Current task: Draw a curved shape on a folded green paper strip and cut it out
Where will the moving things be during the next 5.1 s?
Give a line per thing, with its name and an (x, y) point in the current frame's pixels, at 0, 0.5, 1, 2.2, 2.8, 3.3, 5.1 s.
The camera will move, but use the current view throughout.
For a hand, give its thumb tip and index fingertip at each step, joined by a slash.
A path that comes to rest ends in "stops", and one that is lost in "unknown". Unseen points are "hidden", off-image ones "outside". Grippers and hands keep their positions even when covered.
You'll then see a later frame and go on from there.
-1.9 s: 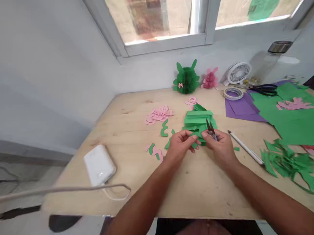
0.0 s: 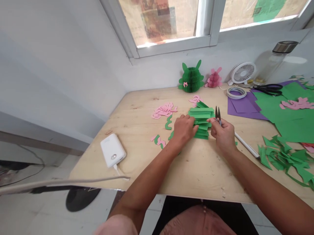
blue thread snips: (218, 116) (219, 116) (228, 112) outside outside outside (282, 120)
white pen: (246, 145) (246, 145) (246, 145) (246, 145) (246, 145) (246, 145) (277, 127)
left hand: (197, 126)/(195, 124) (192, 123)/(195, 124) (185, 137)/(188, 133) (243, 164)/(234, 143) (206, 168)/(198, 148) (255, 178)/(244, 154) (272, 162)/(266, 145)
right hand: (210, 118)/(208, 121) (211, 117)/(209, 120) (218, 114)/(215, 118) (296, 111)/(289, 114) (309, 144)/(313, 148) (289, 147)/(284, 147) (274, 122)/(280, 129)

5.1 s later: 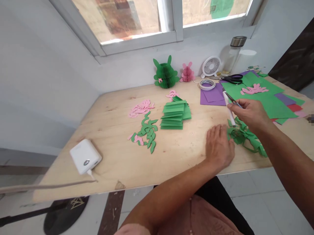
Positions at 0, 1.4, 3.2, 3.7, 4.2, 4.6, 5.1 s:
blue thread snips: (234, 102) (217, 114) (193, 94) (186, 91) (178, 95) (183, 90) (183, 92)
white pen: (229, 108) (216, 121) hidden hidden hidden hidden (206, 120)
folded green paper strip: (177, 99) (177, 99) (177, 99) (177, 99) (174, 97) (178, 90) (178, 98)
pile of green paper offcuts: (244, 136) (188, 113) stops
left hand: (232, 139)/(228, 126) (253, 208)/(250, 172) (165, 101)/(164, 100) (162, 105)/(162, 101) (182, 116)/(179, 108) stops
right hand: (228, 105)/(233, 111) (213, 116)/(218, 120) (188, 96)/(186, 99) (184, 93)/(182, 95) (177, 99)/(179, 97) (182, 92)/(183, 93) (176, 97)/(182, 98)

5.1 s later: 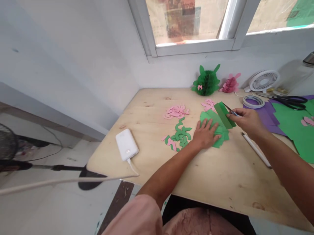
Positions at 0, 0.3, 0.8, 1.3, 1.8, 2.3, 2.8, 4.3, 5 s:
blue thread snips: (232, 112) (234, 125) (219, 150) (220, 156) (220, 157) stops
folded green paper strip: (225, 116) (225, 130) (211, 158) (211, 160) stops
wavy green paper template: (168, 140) (168, 140) (168, 140) (168, 140) (167, 139) (167, 139) (170, 143) (175, 138) (201, 162)
wavy pink paper cutout: (172, 143) (172, 143) (172, 143) (172, 143) (172, 143) (172, 143) (172, 143) (172, 143) (180, 143)
left hand: (221, 135)/(217, 123) (216, 136)/(219, 130) (213, 154)/(212, 154) (182, 145)/(182, 144) (164, 142)/(165, 138) (164, 138)/(165, 137) (164, 138)/(165, 137) (172, 130)/(171, 128) (176, 145)/(177, 144)
right hand: (224, 115)/(227, 116) (225, 131)/(227, 132) (214, 155)/(210, 157) (211, 158)/(212, 160) (211, 160)/(212, 162) stops

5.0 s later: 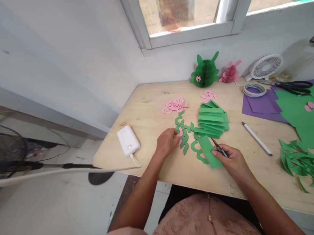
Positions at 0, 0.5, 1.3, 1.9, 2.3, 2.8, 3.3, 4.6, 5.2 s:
blue thread snips: (220, 149) (220, 149) (220, 148) (222, 149) (223, 150) (226, 150) (229, 150) (219, 147) (220, 146)
folded green paper strip: (210, 152) (209, 152) (210, 152) (212, 153) (211, 153) (213, 154) (216, 154) (208, 150) (210, 150)
wavy green paper template: (198, 151) (198, 151) (198, 151) (198, 151) (198, 151) (206, 156) (209, 148) (204, 143) (207, 160)
bunch of curved green paper cutouts: (185, 136) (185, 136) (185, 136) (183, 132) stops
wavy pink paper cutout: (180, 136) (178, 138) (171, 109) (175, 107) stops
left hand: (177, 138)/(177, 137) (176, 139)/(176, 139) (174, 114)/(174, 114) (194, 146)/(193, 143) (192, 145)/(194, 145) (195, 146)/(196, 147) (204, 144)/(204, 141) (204, 138)/(202, 135) (204, 142)/(199, 135)
right hand: (211, 151)/(212, 154) (211, 151)/(212, 153) (211, 151)/(212, 154) (213, 151)/(215, 156) (214, 153)/(215, 157) (215, 153)/(216, 156) (218, 154)/(217, 154) (209, 149)/(210, 152) (210, 148)/(211, 150)

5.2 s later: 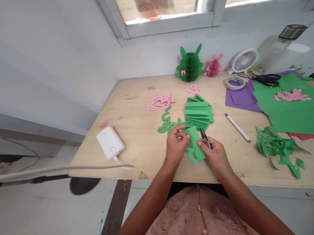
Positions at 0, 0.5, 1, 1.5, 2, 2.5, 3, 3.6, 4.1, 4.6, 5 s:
blue thread snips: (205, 138) (227, 133) (258, 129) (264, 135) stops
wavy green paper template: (191, 154) (188, 160) (189, 162) (191, 163) (191, 155) (191, 154) (191, 153) (197, 140) (195, 139) (195, 145) (194, 147)
left hand: (191, 136)/(186, 129) (194, 140)/(187, 142) (194, 142)/(187, 144) (199, 142)/(193, 143) (188, 136)/(188, 129) (189, 134)/(189, 128) (189, 134)/(190, 129) (194, 145)/(191, 148) (192, 145)/(193, 148) (188, 143)/(188, 143) (193, 142)/(191, 147)
right hand: (197, 141)/(198, 143) (222, 136)/(219, 135) (256, 130)/(259, 127) (206, 142)/(202, 138) (201, 146)/(196, 144) (192, 152)/(190, 148) (193, 148)/(190, 149) (195, 145)/(194, 146) (196, 143)/(193, 146) (198, 141)/(197, 147) (198, 144)/(201, 152)

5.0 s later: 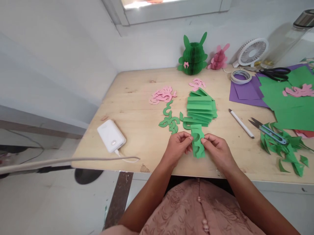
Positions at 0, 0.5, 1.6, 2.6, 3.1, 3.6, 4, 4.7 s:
left hand: (196, 137)/(193, 142) (197, 138)/(194, 141) (198, 133)/(195, 138) stops

